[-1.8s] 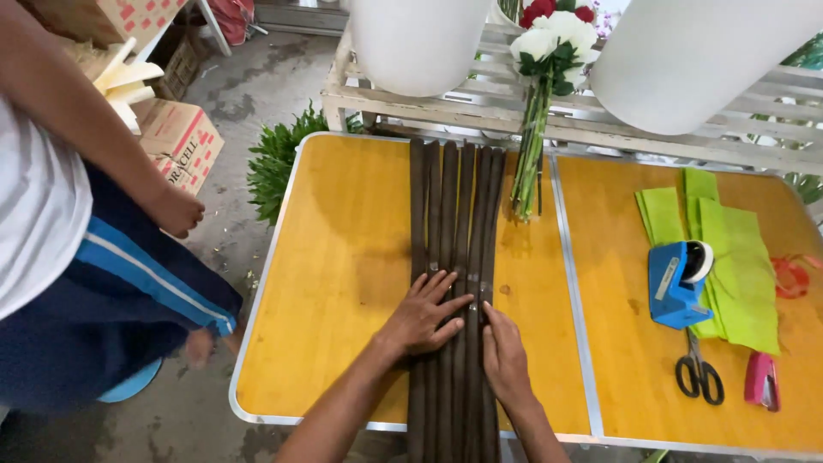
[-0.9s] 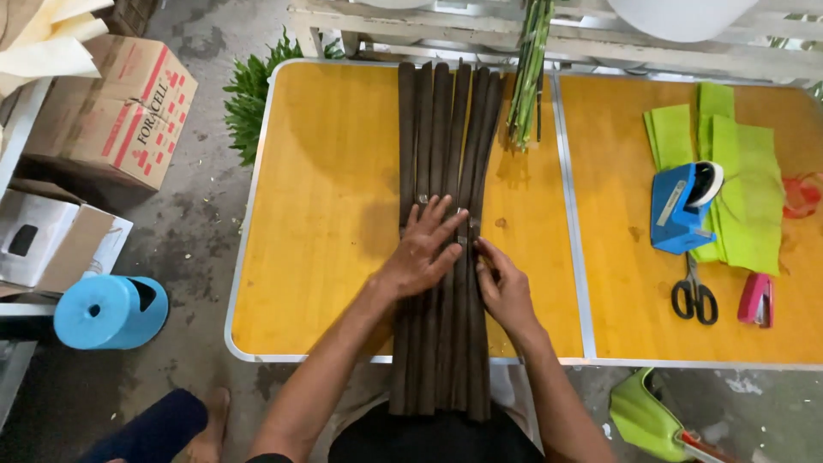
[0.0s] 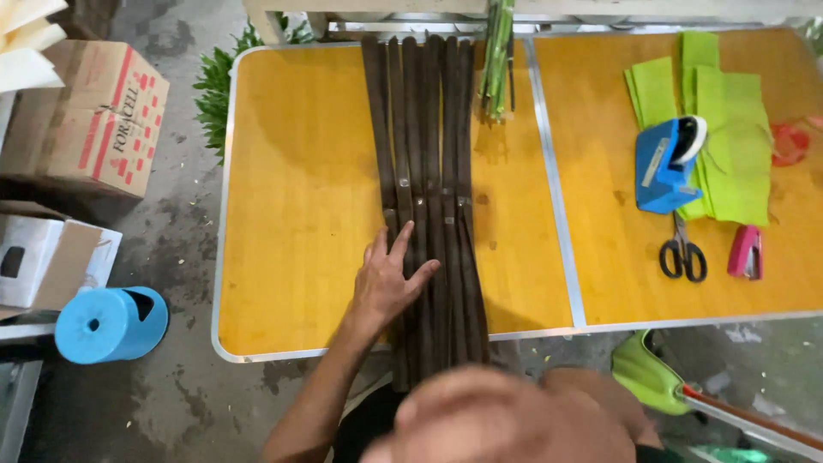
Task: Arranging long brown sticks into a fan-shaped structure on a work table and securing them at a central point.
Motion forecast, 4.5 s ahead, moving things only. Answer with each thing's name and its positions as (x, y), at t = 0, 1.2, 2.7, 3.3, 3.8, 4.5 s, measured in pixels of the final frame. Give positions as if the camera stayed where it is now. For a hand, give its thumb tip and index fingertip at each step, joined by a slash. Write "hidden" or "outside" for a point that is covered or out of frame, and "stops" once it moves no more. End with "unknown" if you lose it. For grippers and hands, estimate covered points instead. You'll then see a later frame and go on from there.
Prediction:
long brown rolled stick: (390, 219) (412, 211) (413, 208) (411, 206) (411, 209) (408, 212)
long brown rolled stick: (406, 219) (498, 211) (427, 227) (414, 225) (414, 217) (415, 210)
long brown rolled stick: (420, 219) (518, 209) stops
long brown rolled stick: (435, 219) (536, 204) stops
long brown rolled stick: (449, 220) (551, 204) stops
long brown rolled stick: (465, 216) (576, 203) stops
left hand: (437, 265)/(410, 225) (420, 228)/(415, 206) (419, 199)/(414, 199) (430, 197)/(417, 197) (433, 206)/(419, 198) (420, 197)/(410, 199)
right hand: (494, 315)/(461, 296) (492, 215)/(493, 193) (418, 228)/(432, 205) (407, 237)/(420, 210) (426, 209)/(441, 186) (423, 163)/(435, 156)

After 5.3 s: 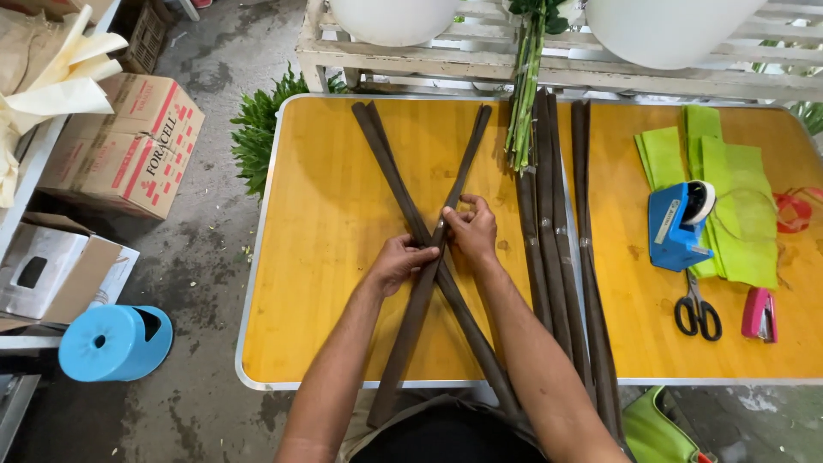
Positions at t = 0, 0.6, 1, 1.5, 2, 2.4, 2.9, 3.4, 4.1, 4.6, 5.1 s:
long brown rolled stick: (531, 255) (531, 255) (531, 255) (531, 255) (531, 255) (531, 255) (536, 263) (453, 263) (452, 274) (442, 272) (442, 268)
right hand: (446, 210)/(461, 199) (437, 220)/(460, 199) (436, 244)/(443, 217) (439, 239)/(446, 215) (437, 241)/(444, 216) (445, 257)/(448, 234) (525, 297)/(527, 272) (445, 287)/(453, 262) (446, 291)/(447, 284) (441, 289)/(442, 279) (441, 290)/(439, 281)

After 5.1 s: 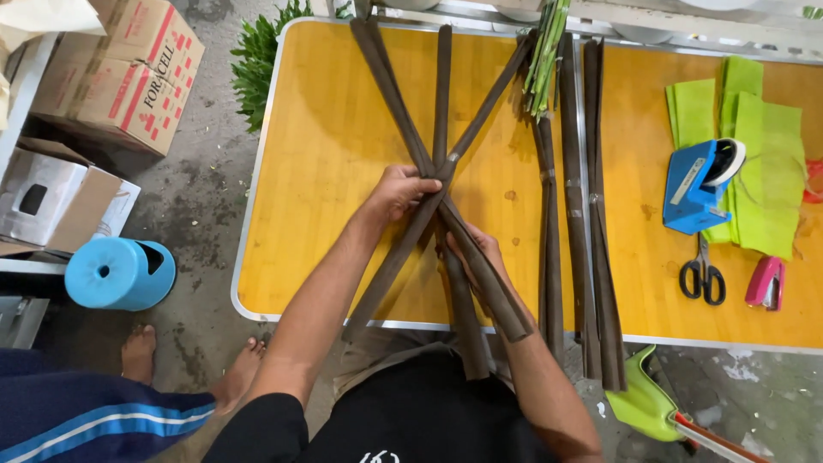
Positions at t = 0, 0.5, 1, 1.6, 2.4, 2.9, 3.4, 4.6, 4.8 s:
long brown rolled stick: (436, 190) (433, 197) (431, 194) (426, 189) (424, 187) (424, 190) (421, 197) (431, 204) (431, 209)
long brown rolled stick: (436, 190) (432, 194) (433, 194) (430, 190) (427, 194) (424, 196) (424, 196) (431, 204) (431, 211)
long brown rolled stick: (444, 210) (435, 210) (436, 211) (432, 211) (431, 207) (430, 202) (427, 191) (432, 200) (434, 206)
left hand: (442, 188)/(434, 175) (441, 192)/(430, 184) (443, 192)/(433, 185) (438, 189)/(427, 182) (430, 186)/(422, 182) (429, 187)/(419, 185) (425, 193)/(407, 191) (438, 200)/(425, 195) (441, 206)/(427, 201)
right hand: (440, 232)/(440, 223) (456, 232)/(445, 223) (446, 235)/(447, 214) (429, 159)/(427, 143) (423, 139)/(421, 135) (422, 130)/(421, 125) (422, 116)/(420, 113) (494, 189)/(497, 165) (444, 202)/(446, 177)

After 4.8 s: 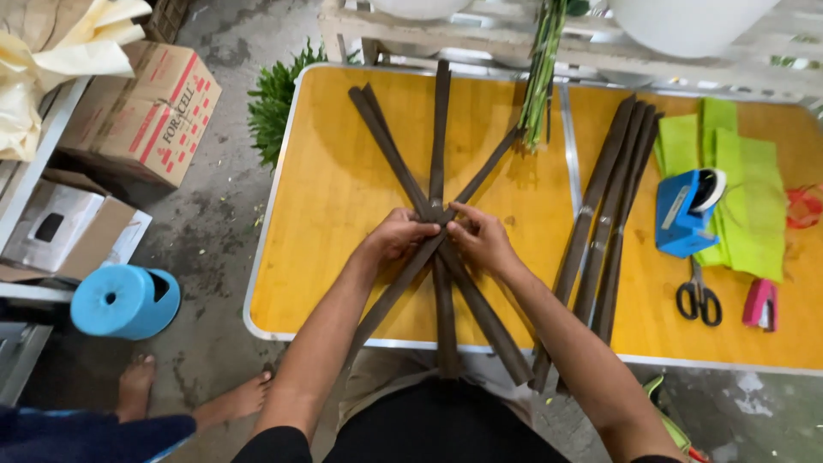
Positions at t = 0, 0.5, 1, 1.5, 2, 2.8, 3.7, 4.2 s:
long brown rolled stick: (436, 235) (443, 244) (441, 247) (433, 249) stops
long brown rolled stick: (436, 237) (444, 247) (445, 247) (433, 249) stops
left hand: (445, 232)/(432, 228) (451, 225)/(442, 227) (449, 230)/(441, 230) (446, 231)/(439, 232) (454, 244)/(445, 238) (451, 248)/(441, 245) (445, 247)/(435, 244) (451, 243)/(440, 241)
right hand: (448, 228)/(450, 205) (448, 240)/(458, 216) (448, 243)/(460, 220) (438, 245)/(446, 219) (440, 245)/(450, 221) (446, 239)/(446, 224) (449, 218)/(454, 202) (455, 219)/(456, 208)

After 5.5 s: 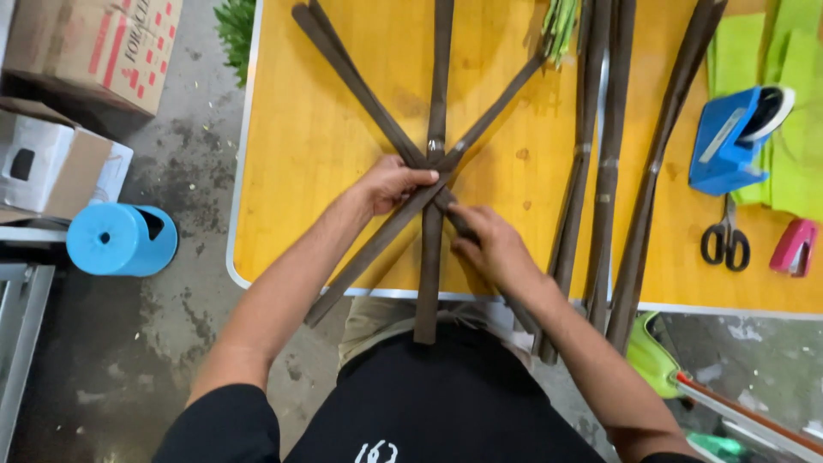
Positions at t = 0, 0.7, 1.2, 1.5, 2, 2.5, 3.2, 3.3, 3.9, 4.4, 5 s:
pink stapler: (795, 247) (795, 247) (795, 247) (795, 247) (795, 247) (795, 247) (807, 262) (818, 268) (499, 184) (464, 186) (467, 182)
right hand: (455, 243)/(447, 206) (450, 178)/(452, 158) (437, 178)/(447, 159) (439, 177)/(450, 159) (441, 175)/(458, 152) (783, 174)/(777, 170) (815, 252)/(821, 261) outside (520, 174)/(518, 186) (469, 181)/(473, 187) (471, 181)/(475, 184)

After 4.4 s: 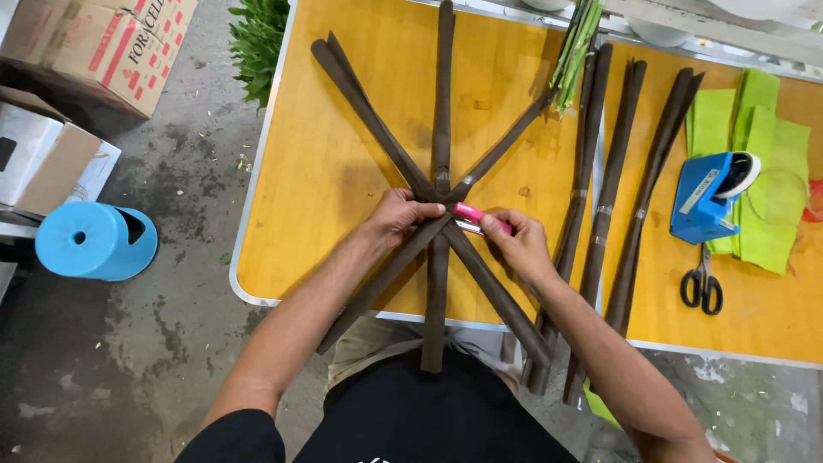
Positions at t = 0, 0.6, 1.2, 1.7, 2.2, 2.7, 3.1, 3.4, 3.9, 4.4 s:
pink stapler: (481, 220) (484, 216) (479, 217) (471, 219) (469, 216) (472, 229) (470, 228) (472, 233) (479, 238) (475, 225)
left hand: (449, 211)/(438, 205) (452, 207)/(442, 197) (449, 212)/(441, 201) (450, 213)/(442, 205) (448, 213)/(438, 206) (449, 214)/(442, 206) (448, 211)/(442, 209) (459, 209)/(435, 224) (467, 217)/(450, 220) (443, 191)/(441, 209)
right hand: (481, 215)/(484, 220) (483, 214)/(485, 218) (480, 215)/(481, 220) (458, 229)/(465, 215) (462, 226)/(466, 214) (465, 231)/(456, 223) (462, 234)/(457, 226) (458, 237)/(455, 228) (459, 238)/(455, 229) (461, 228)/(456, 227)

